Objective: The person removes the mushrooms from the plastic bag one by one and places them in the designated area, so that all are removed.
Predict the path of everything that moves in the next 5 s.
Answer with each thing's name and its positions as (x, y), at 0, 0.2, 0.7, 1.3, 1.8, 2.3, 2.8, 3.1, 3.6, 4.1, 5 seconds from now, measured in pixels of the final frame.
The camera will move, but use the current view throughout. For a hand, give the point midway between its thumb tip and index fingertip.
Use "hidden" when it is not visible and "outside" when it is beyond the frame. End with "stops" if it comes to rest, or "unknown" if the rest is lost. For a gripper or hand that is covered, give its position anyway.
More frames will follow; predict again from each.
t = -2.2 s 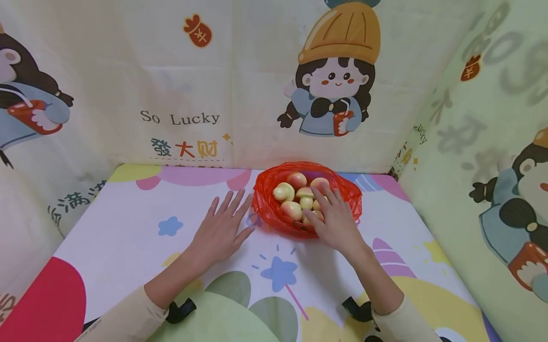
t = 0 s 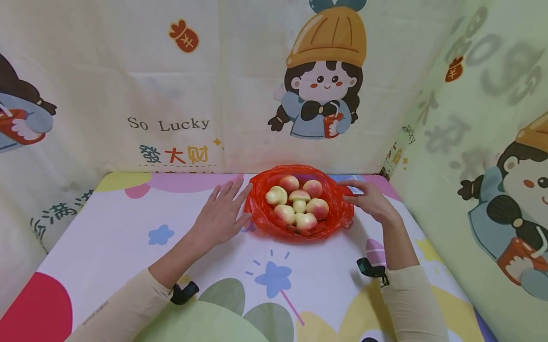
left hand: (248, 203) (250, 203) (250, 204) (251, 207) (250, 206) (253, 200) (257, 194) (259, 190) (266, 189) (276, 188) (283, 198)

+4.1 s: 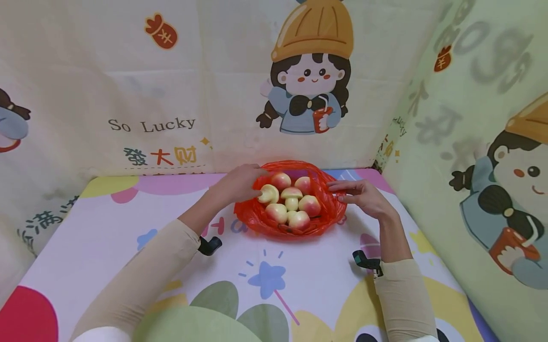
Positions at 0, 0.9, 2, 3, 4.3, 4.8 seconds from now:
toy mushroom with pink and cream cap: (269, 195) (271, 194) (271, 195) (266, 188) (218, 187) (210, 196)
left hand: (265, 187) (274, 197) (274, 198) (268, 191) (218, 189) (210, 198)

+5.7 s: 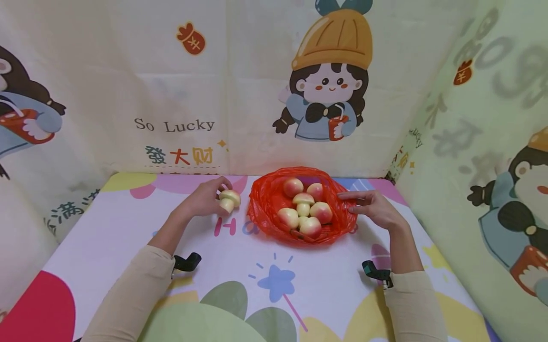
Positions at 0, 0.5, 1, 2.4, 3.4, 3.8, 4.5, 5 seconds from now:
toy mushroom with pink and cream cap: (229, 201) (228, 203) (226, 205) (230, 206) (229, 206) (228, 213) stops
left hand: (229, 202) (228, 203) (226, 205) (228, 204) (228, 197) (228, 194) (231, 191) (239, 189)

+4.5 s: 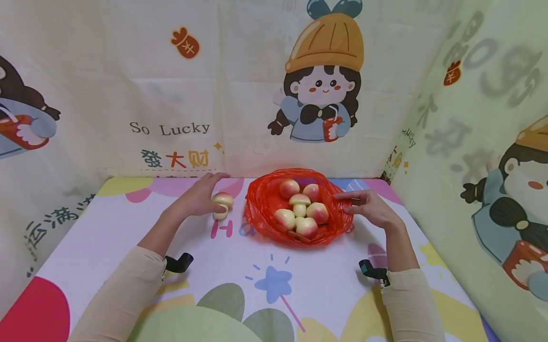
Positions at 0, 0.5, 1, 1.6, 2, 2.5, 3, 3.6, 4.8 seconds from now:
left hand: (227, 193) (235, 190) (248, 190) (262, 196) (264, 197) (265, 198) (267, 200) stops

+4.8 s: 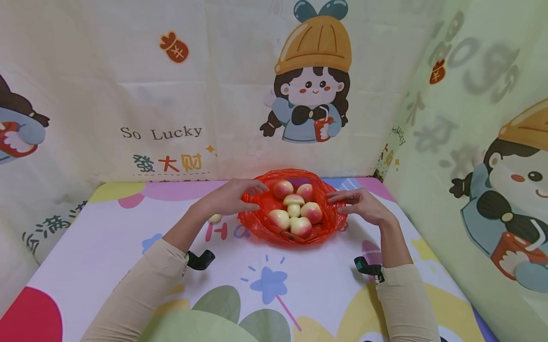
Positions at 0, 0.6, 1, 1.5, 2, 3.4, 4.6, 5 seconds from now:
left hand: (262, 202) (263, 203) (268, 204) (274, 207) (279, 211) (288, 220) (289, 212) (286, 211)

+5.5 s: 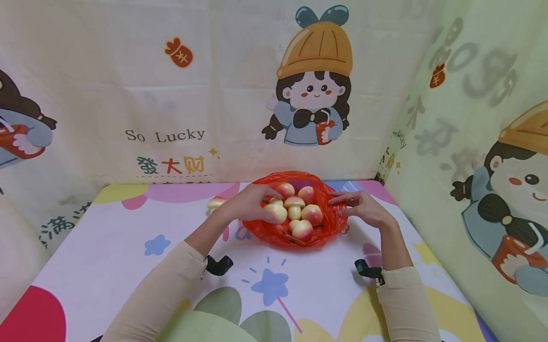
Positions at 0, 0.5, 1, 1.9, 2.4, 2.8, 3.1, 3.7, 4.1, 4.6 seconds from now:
toy mushroom with pink and cream cap: (276, 212) (268, 206) (261, 204) (241, 201) (224, 198) (209, 199) (201, 199) (194, 201) (193, 205) (195, 211)
left hand: (280, 210) (273, 205) (265, 202) (244, 199) (226, 198) (210, 197) (202, 197) (195, 199) (194, 202) (196, 208)

